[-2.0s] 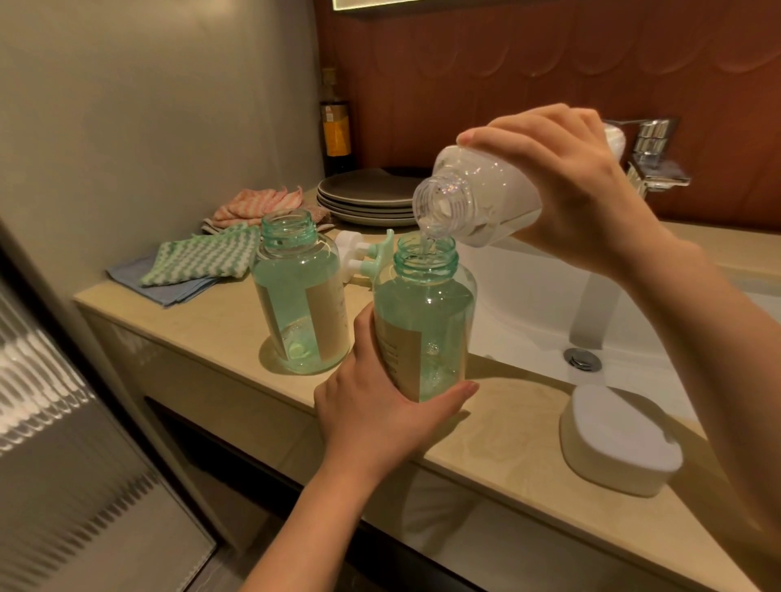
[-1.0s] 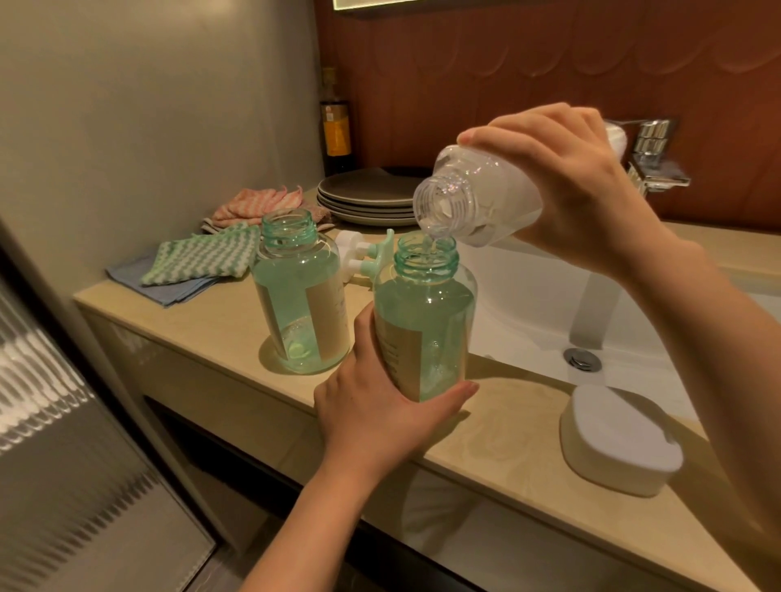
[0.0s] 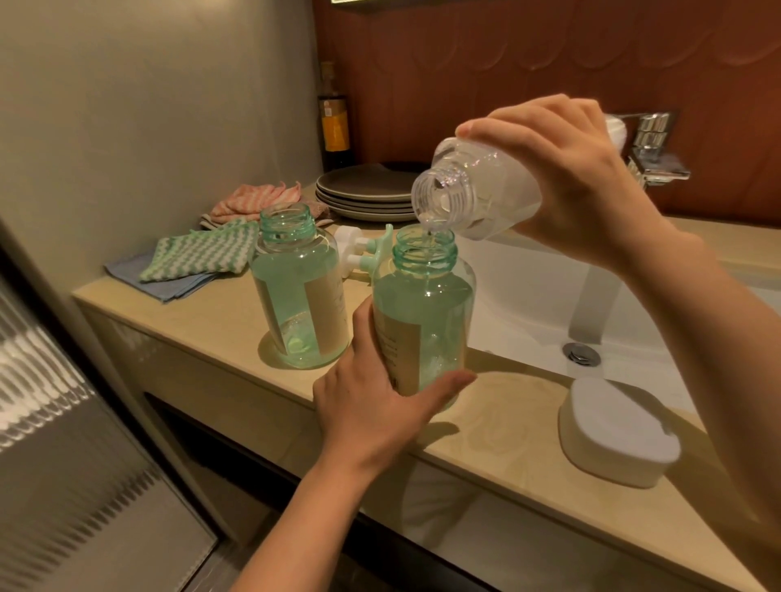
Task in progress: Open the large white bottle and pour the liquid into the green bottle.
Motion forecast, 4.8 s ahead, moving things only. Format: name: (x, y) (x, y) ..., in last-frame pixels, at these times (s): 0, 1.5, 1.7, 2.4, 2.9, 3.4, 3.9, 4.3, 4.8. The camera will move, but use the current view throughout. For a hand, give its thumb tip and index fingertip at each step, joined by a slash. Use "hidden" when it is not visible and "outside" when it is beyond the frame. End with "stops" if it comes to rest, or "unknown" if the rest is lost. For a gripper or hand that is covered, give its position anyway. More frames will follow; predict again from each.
large translucent white bottle: (511, 178) (513, 176) (514, 174) (513, 178) (505, 186) (524, 167) (516, 177) (523, 169) (585, 134)
green bottle with label: (423, 319) (421, 319) (422, 317) (422, 317) (442, 303) stops
green bottle with label: (299, 289) (299, 289) (299, 289) (299, 289) (299, 289) (299, 289) (300, 296) (296, 296) (567, 369)
left hand: (491, 374)/(381, 283) (416, 339)/(391, 268) (413, 339)/(390, 272) (410, 346)/(383, 277) (407, 336)/(379, 278) (348, 309)/(317, 279) (346, 283)/(237, 206) (379, 272)/(233, 191) (666, 362)/(569, 245)
right hand: (472, 206)/(468, 117) (479, 206)/(468, 120) (481, 202)/(470, 120) (478, 207)/(467, 121) (492, 236)/(466, 133) (480, 202)/(521, 85) (469, 205)/(508, 91) (477, 200)/(516, 86) (533, 164)/(589, 51)

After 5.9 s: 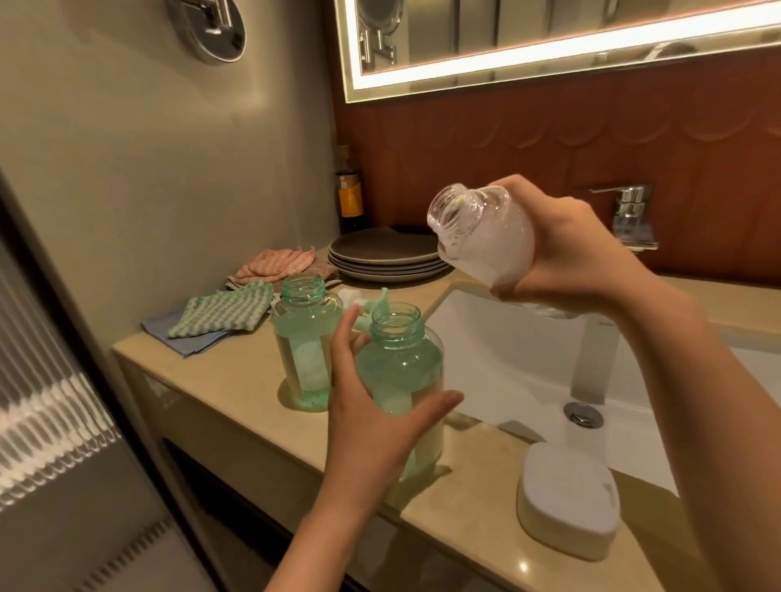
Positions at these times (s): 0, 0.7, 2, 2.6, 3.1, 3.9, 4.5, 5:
large translucent white bottle: (503, 247) (476, 259) stops
left hand: (466, 404)/(371, 297) (482, 437)/(381, 327) (477, 431)/(377, 328) (475, 432)/(380, 329) (477, 431)/(380, 328) (477, 430)/(381, 328) (475, 431)/(379, 329) (468, 425)/(380, 329)
right hand: (487, 293)/(472, 202) (461, 297)/(443, 226) (457, 287)/(435, 223) stops

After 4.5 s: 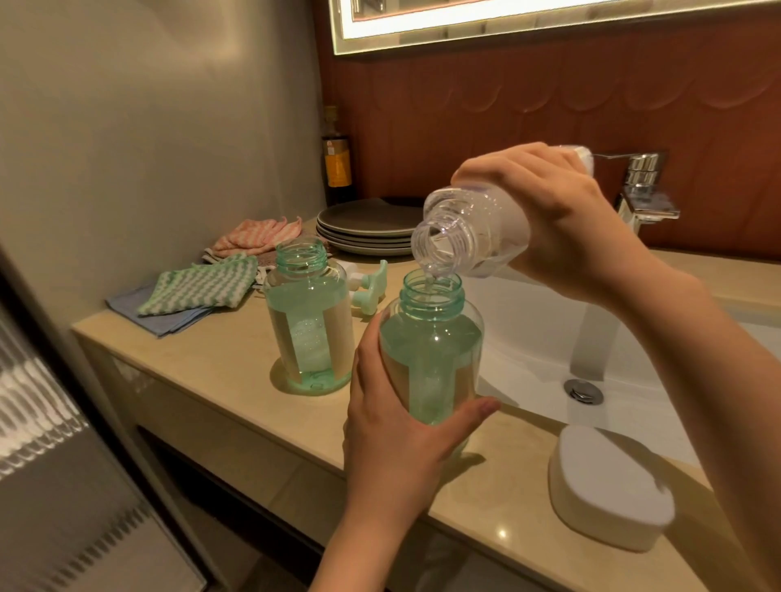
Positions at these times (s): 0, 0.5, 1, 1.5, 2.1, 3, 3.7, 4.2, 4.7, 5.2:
left hand: (514, 415)/(397, 300) (504, 408)/(396, 301) stops

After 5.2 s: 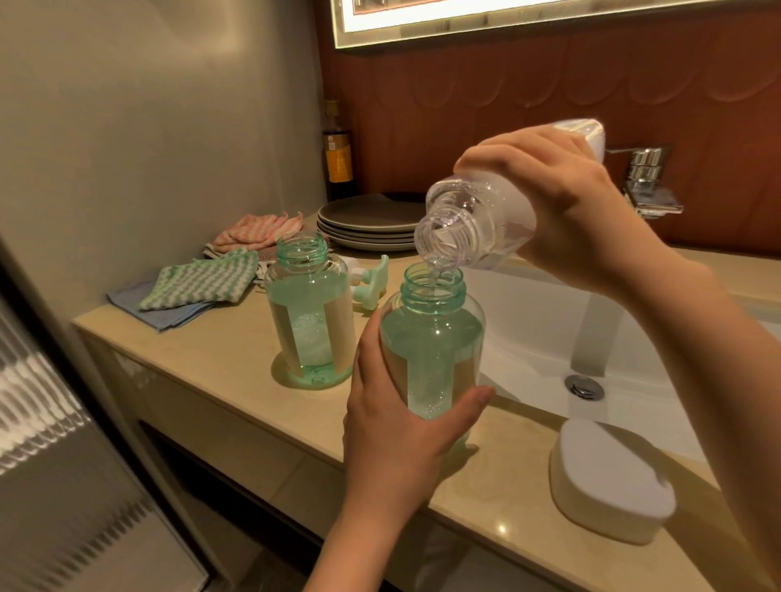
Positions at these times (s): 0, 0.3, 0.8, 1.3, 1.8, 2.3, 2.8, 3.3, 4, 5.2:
large translucent white bottle: (506, 200) (507, 199) (508, 196) (510, 192) (511, 189) (511, 189) (512, 183) (516, 178) (524, 162) (533, 116)
right hand: (478, 234)/(462, 167) (477, 235)/(460, 165) (481, 233)/(462, 165) (489, 225)/(461, 165) (487, 222)/(462, 163) (499, 218)/(462, 163) (506, 207)/(459, 160) (508, 204)/(460, 153) (523, 182)/(462, 147) (486, 165)/(442, 134)

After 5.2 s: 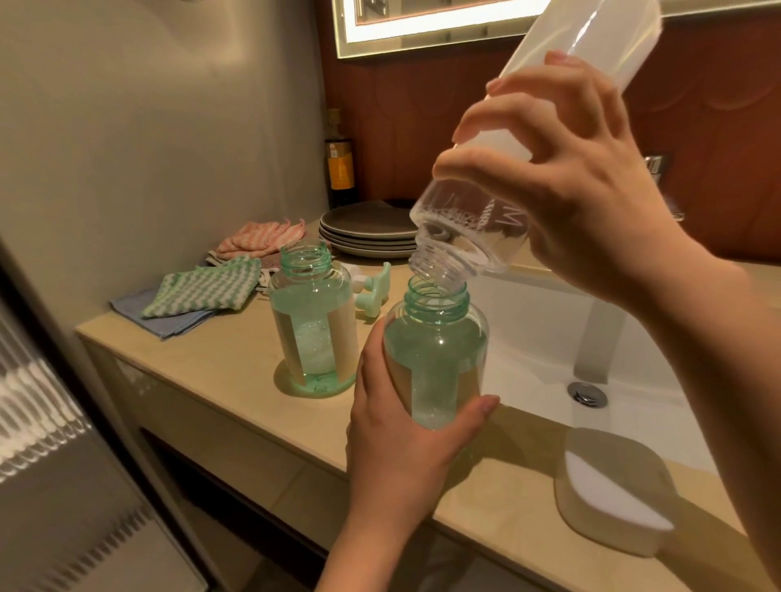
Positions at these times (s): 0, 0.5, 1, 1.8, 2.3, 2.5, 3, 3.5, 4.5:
large translucent white bottle: (535, 128) (539, 113) (533, 121) (524, 237) (554, 350) (541, 379) (543, 358) (548, 358) (550, 358)
green bottle with label: (436, 363) (435, 363) (436, 364) (422, 361) (407, 364) stops
white bottle cap: (615, 491) (615, 491) (615, 491) (615, 491) (615, 491) (615, 491) (615, 491) (615, 491) (772, 269)
left hand: (508, 411)/(400, 305) (511, 418)/(406, 302) (507, 415)/(401, 305) (502, 397)/(357, 293) (442, 395)/(349, 318) (507, 435)/(417, 326) (599, 446)/(486, 317) (617, 446)/(512, 332) (624, 460)/(503, 334)
right hand: (488, 175)/(444, 146) (475, 163)/(441, 143) (490, 160)/(440, 145) (513, 290)/(505, 190) (522, 355)/(545, 218) (522, 373)/(531, 241) (500, 371)/(526, 263) outside/(721, 311) (761, 239)/(731, 171)

